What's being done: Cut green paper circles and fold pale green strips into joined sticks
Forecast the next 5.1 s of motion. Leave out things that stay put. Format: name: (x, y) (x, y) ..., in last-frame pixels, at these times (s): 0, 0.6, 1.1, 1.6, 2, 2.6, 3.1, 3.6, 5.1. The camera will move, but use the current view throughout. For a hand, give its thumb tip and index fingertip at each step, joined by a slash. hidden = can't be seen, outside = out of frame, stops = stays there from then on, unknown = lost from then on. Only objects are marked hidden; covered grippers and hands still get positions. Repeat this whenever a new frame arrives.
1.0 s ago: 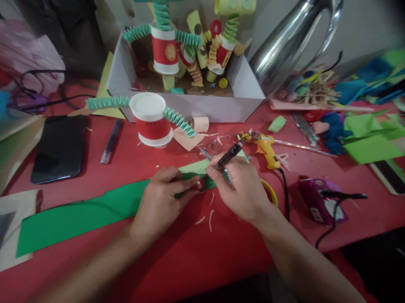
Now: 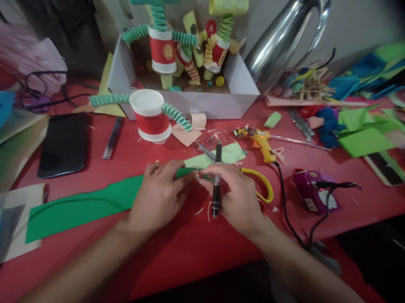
black pen: (217, 180) (210, 175) (215, 261) (202, 221) (222, 211) (226, 173) (210, 171) (210, 172) (179, 157)
small red plastic cap with white stem: (197, 176) (196, 178) (195, 179) (195, 178) (196, 178) (196, 180) (191, 181) (188, 182) (185, 182)
left hand: (187, 183)/(195, 176) (192, 179)/(201, 178) (192, 178)/(199, 178) (188, 178)/(198, 180) (188, 178)/(197, 180) (190, 179)/(197, 181) (178, 181)/(187, 179) (190, 215)/(202, 197) (189, 203)/(198, 183)
right hand: (205, 179)/(203, 176) (202, 176)/(198, 175) (203, 238)/(192, 229) (193, 210)/(188, 204) (209, 204)/(204, 202) (210, 175)/(208, 171) (196, 177)/(197, 173) (195, 178)/(196, 173) (160, 169)/(175, 175)

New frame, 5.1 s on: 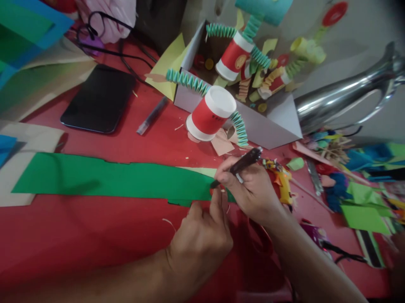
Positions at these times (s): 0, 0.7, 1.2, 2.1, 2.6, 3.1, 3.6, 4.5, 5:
black pen: (237, 167) (233, 165) (253, 170) (359, 218) (315, 212) (308, 208) (302, 205) (246, 254) (246, 254)
small red plastic cap with white stem: (215, 190) (215, 191) (216, 190) (218, 194) (223, 195) (215, 189) (212, 187) (221, 181) (228, 209)
left hand: (212, 214)/(223, 196) (216, 221)/(225, 199) (213, 216)/(226, 195) (205, 186)/(207, 181) (207, 194)/(213, 192) (203, 190)/(207, 178) (200, 189)/(205, 176) (209, 182)/(209, 165) (212, 213)/(214, 185)
right hand: (214, 171)/(218, 182) (218, 166)/(220, 179) (239, 168)/(235, 178) (293, 185)/(279, 175) (255, 188)/(250, 185) (251, 188)/(249, 187) (249, 188)/(246, 188) (234, 205)/(224, 191) (227, 205)/(220, 207)

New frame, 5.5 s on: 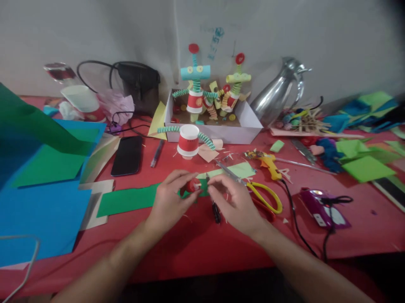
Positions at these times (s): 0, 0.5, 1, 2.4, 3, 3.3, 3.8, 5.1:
small red plastic cap with white stem: (194, 185) (198, 189) (202, 193) (192, 175) (190, 174) (188, 173) (179, 173) (192, 190)
scissors with yellow and red handles: (244, 183) (244, 183) (244, 183) (240, 218) (242, 214) (236, 217) (241, 213) (219, 210)
left hand: (198, 189)/(200, 176) (209, 212)/(211, 205) (209, 203)/(211, 190) (190, 180)/(189, 168) (189, 179)/(187, 169) (186, 177)/(186, 168) (188, 177)/(183, 166) (202, 200)/(192, 185)
right hand: (208, 188)/(207, 186) (210, 204)/(213, 213) (244, 198)/(241, 199) (246, 243)/(239, 217) (250, 231)/(244, 206) (240, 238)/(235, 213) (242, 238)/(240, 210) (223, 231)/(213, 208)

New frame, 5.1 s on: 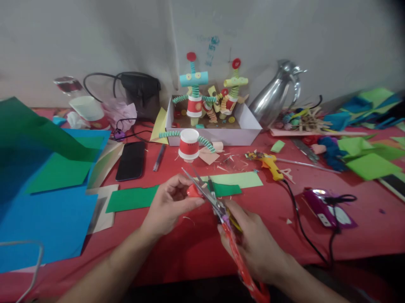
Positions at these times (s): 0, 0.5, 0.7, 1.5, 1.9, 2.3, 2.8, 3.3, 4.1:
small red plastic cap with white stem: (194, 192) (190, 186) (186, 179) (183, 177) (179, 175) (179, 173) (180, 188) (180, 187) (175, 189)
scissors with yellow and red handles: (221, 211) (223, 208) (239, 206) (237, 213) (226, 218) (227, 218) (229, 229) (224, 234) (224, 235)
left hand: (203, 201)/(193, 188) (198, 190)/(192, 182) (187, 182)/(186, 173) (190, 182)/(183, 173) (186, 178)/(182, 172) (183, 177)/(173, 171) (184, 191)/(180, 192) (183, 190)/(180, 189) (180, 190)/(175, 191)
right hand: (225, 233)/(215, 209) (221, 230)/(219, 210) (236, 225)/(236, 196) (234, 232)/(238, 201) (228, 235)/(230, 208) (228, 237)/(230, 210) (230, 248)/(231, 218) (224, 251)/(220, 228) (215, 260)/(228, 264)

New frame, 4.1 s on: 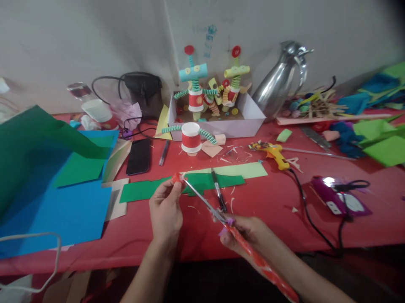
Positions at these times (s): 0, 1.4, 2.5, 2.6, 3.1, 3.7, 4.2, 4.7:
black pen: (218, 190) (218, 190) (218, 190) (218, 190) (218, 190) (218, 190) (222, 189) (234, 177)
small red plastic cap with white stem: (177, 179) (199, 174) (199, 171) (198, 171) (199, 173) (194, 168) (201, 172) (198, 169)
scissors with yellow and red handles: (223, 219) (255, 173) stops
left hand: (182, 180)/(177, 181) (205, 172)/(201, 177) (202, 173)/(200, 166) (203, 172)/(201, 166) (203, 173)/(199, 167) (200, 170)/(196, 160) (205, 176)/(203, 166) (202, 173)/(199, 164)
right hand: (214, 240)/(228, 245) (214, 177)/(206, 173) (207, 173)/(202, 177) (206, 173)/(201, 176) (208, 173)/(203, 178) (215, 161)/(212, 161) (218, 186)/(218, 178) (227, 173)/(219, 173)

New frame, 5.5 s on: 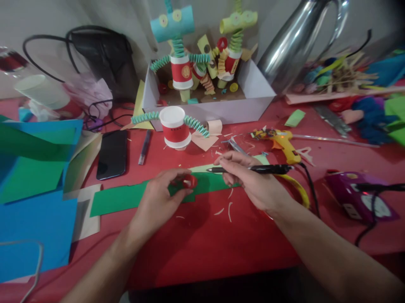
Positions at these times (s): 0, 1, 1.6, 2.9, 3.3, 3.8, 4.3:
black pen: (249, 170) (243, 164) (236, 165) (219, 177) (217, 179) (215, 180) (212, 181)
small red plastic cap with white stem: (190, 182) hidden (153, 148) stops
left hand: (190, 188)/(192, 174) (172, 176)/(174, 161) (195, 215)/(194, 192) (194, 213)/(196, 194) (195, 213)/(196, 194) (195, 213)/(195, 194) (193, 212)/(192, 196)
right hand: (221, 159)/(222, 169) (214, 170)/(212, 168) (213, 166)/(213, 167) (205, 180)/(206, 181) (205, 180)/(205, 181) (203, 179)/(203, 181) (201, 182)/(200, 182)

